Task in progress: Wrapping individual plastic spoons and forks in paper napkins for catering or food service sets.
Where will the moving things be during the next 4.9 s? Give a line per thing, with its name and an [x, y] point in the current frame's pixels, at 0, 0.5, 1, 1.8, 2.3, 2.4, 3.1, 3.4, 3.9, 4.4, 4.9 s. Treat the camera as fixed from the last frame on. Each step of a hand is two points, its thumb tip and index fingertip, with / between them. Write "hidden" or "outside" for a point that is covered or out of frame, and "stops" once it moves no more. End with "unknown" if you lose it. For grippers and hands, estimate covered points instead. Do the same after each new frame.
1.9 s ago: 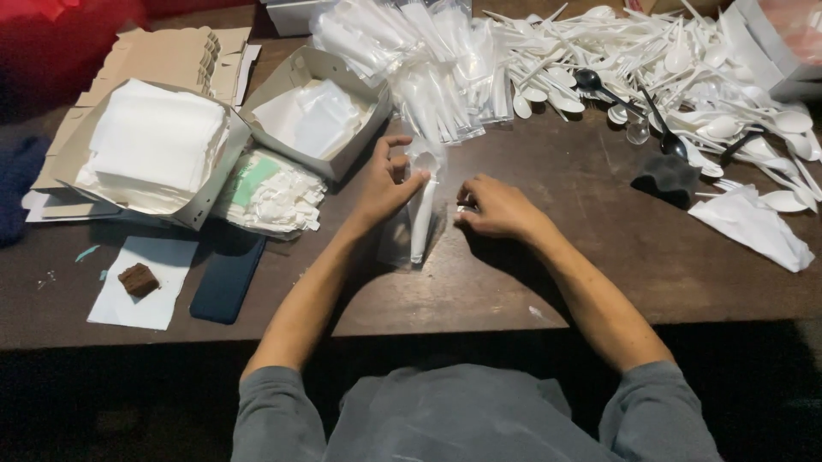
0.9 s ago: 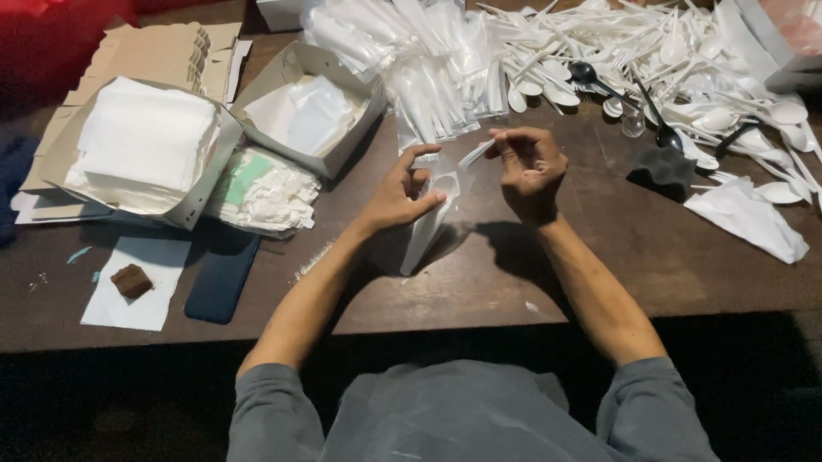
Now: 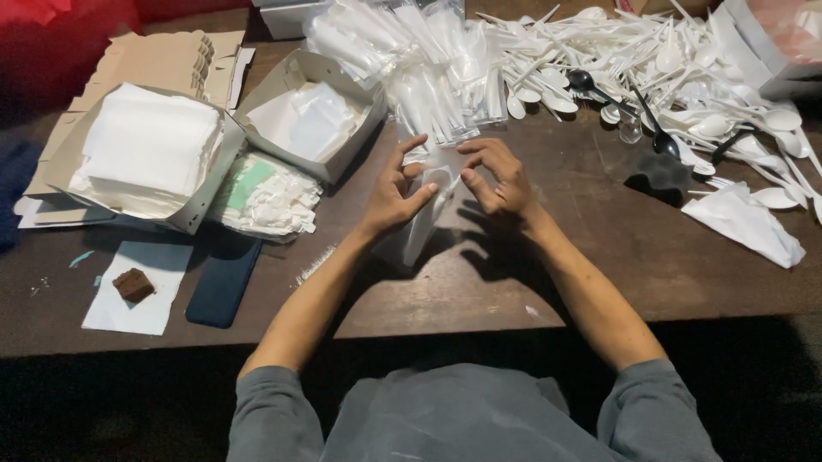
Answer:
clear plastic bag with wrapped cutlery: [425, 214] [425, 217] [422, 214] [442, 205] [462, 231] [463, 230] [458, 222] [458, 208] [459, 198] [458, 204] [447, 200]
left hand: [438, 190]/[427, 134] [438, 188]/[426, 133] [434, 187]/[421, 133] [437, 176]/[412, 132] [443, 185]/[436, 175] [445, 186]/[438, 177] [427, 164]/[427, 166] [437, 171]/[433, 175] [441, 174]/[441, 177] [435, 171]/[433, 177] [405, 154]/[409, 160]
right hand: [462, 168]/[466, 172] [447, 197]/[462, 183] [450, 189]/[460, 187] [453, 185]/[456, 142] [450, 187]/[459, 195] [452, 188]/[459, 194] [450, 185]/[461, 194] [456, 188]/[456, 187] [470, 186]/[466, 186] [458, 188]/[461, 180] [458, 179]/[462, 186]

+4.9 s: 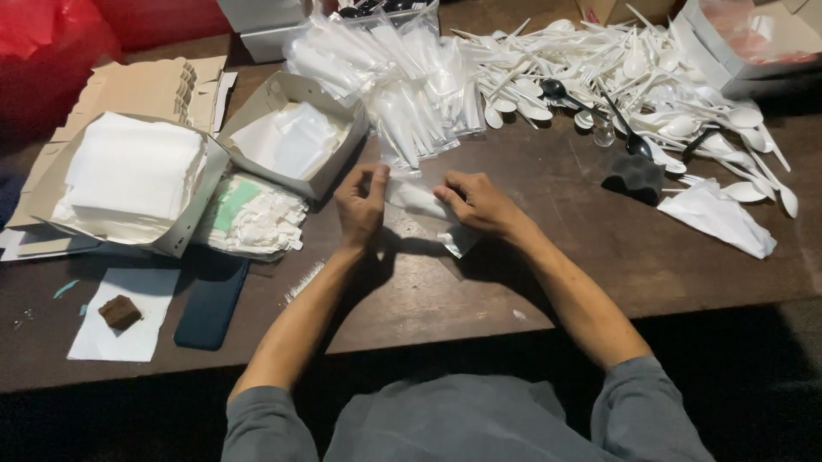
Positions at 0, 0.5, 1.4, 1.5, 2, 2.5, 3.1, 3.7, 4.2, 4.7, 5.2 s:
left hand: [385, 167]/[389, 173] [419, 189]/[402, 166] [414, 195]/[409, 191] [414, 195]/[415, 188] [434, 205]/[431, 189] [415, 205]/[416, 177] [432, 209]/[424, 187] [436, 218]/[436, 193] [417, 213]/[421, 196] [391, 192]/[378, 185] [413, 179]/[376, 134]
right hand: [438, 189]/[443, 195] [431, 204]/[433, 201] [425, 206]/[421, 195] [428, 208]/[423, 197] [438, 197]/[443, 200] [429, 215]/[430, 189] [436, 212]/[433, 189] [437, 214]/[436, 187] [442, 206]/[443, 189] [452, 205]/[455, 198] [439, 203]/[441, 190]

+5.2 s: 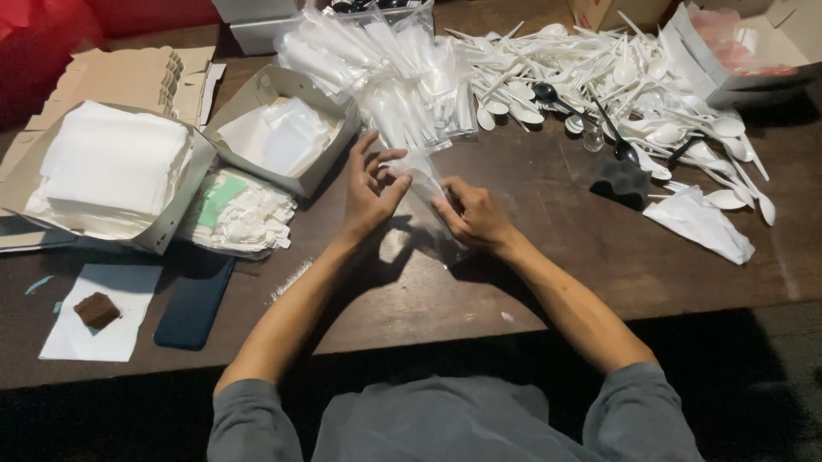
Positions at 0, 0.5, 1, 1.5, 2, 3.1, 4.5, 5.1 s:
clear plastic bag with wrapped cutlery: [428, 203] [446, 227] [453, 210] [445, 226] [446, 222] [450, 223] [390, 22] [392, 19]
left hand: [408, 178]/[371, 132] [445, 169]/[414, 120] [446, 178]/[434, 140] [440, 174]/[443, 161] [430, 181]/[440, 173] [439, 176]/[435, 160] [395, 154]/[399, 153] [393, 155]/[393, 154]
right hand: [433, 203]/[436, 190] [467, 172]/[463, 172] [482, 167]/[478, 166] [477, 174]/[472, 165] [470, 181]/[460, 173] [456, 178]/[450, 172] [364, 28]/[352, 5] [352, 2]/outside

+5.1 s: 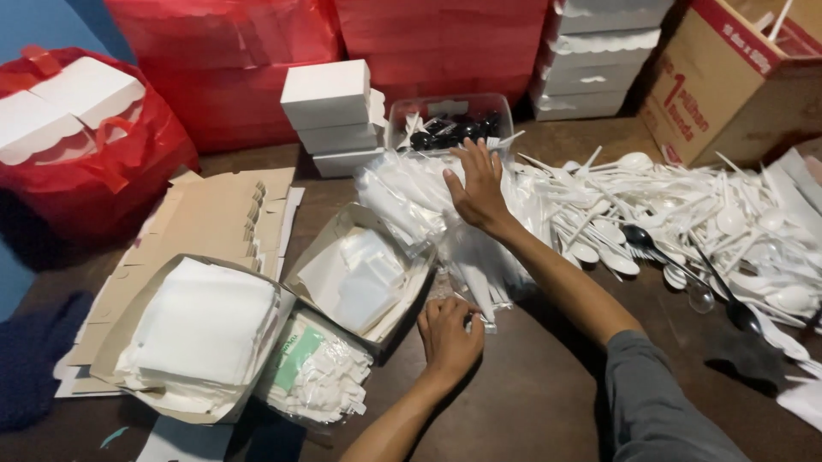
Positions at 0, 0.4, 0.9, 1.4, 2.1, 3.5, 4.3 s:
white plastic spoon: outside outside outside outside outside [544, 393] [531, 359]
white plastic fork: hidden hidden hidden hidden [785, 352] [785, 352] [730, 340]
left hand: [477, 319]/[477, 318] [490, 317]/[494, 314] [760, 365]/[765, 362] outside outside [569, 331]/[558, 315] [804, 374]/[811, 359]
right hand: [445, 170]/[450, 151] [557, 251]/[570, 236] outside outside outside [614, 343]/[611, 345] outside/[815, 370]

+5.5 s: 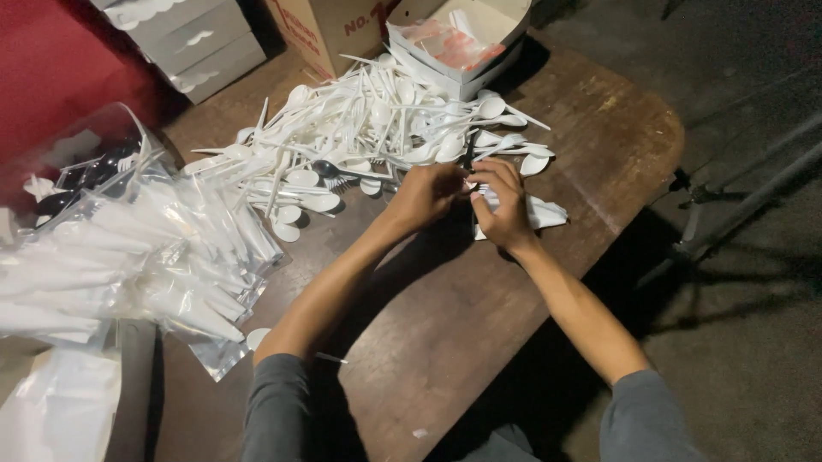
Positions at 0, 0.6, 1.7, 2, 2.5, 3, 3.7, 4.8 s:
white plastic spoon: [267, 343] [267, 343] [261, 343] [257, 351] [242, 370] stops
white plastic fork: [473, 185] [382, 207] [282, 329] [271, 340] [238, 400] [238, 400] [238, 400] hidden
white paper napkin: hidden hidden hidden hidden outside outside outside [274, 407]
left hand: [459, 191]/[463, 177] [333, 210]/[329, 221] [243, 337]/[227, 322] [168, 347]/[164, 342] outside outside outside [245, 383]/[235, 367]
right hand: [472, 192]/[469, 178] [394, 242]/[395, 236] [288, 350]/[300, 345] [268, 345]/[277, 331] outside outside outside [290, 354]/[277, 323]

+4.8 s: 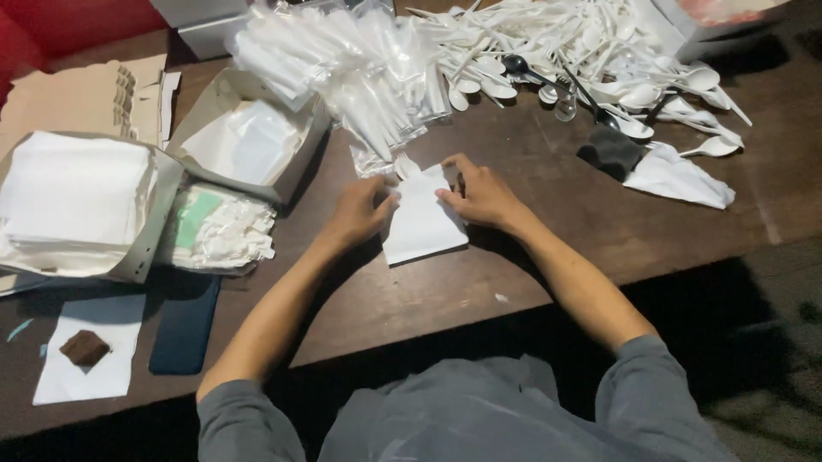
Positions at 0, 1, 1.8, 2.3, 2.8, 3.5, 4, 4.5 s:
white plastic spoon: [407, 167] [428, 168] [401, 205] [405, 212] [406, 211] [404, 208] stops
white plastic fork: hidden [431, 171] [404, 207] [408, 213] [409, 212] [407, 210] [410, 207] [403, 210]
white paper napkin: [423, 218] [419, 221] [410, 210] [415, 210] [416, 210] [413, 201] stops
left hand: [397, 197]/[395, 182] [397, 200]/[392, 197] [382, 180]/[381, 174] [392, 198]/[388, 190] [399, 208]/[389, 192] [394, 213]/[392, 190] [396, 210]/[392, 191] [395, 201]/[388, 192]
right hand: [444, 192]/[444, 165] [441, 176]/[446, 174] [413, 204]/[420, 198] [418, 211]/[419, 203] [420, 210]/[420, 206] [422, 207]/[421, 201] [425, 205]/[425, 199] [428, 202]/[425, 199]

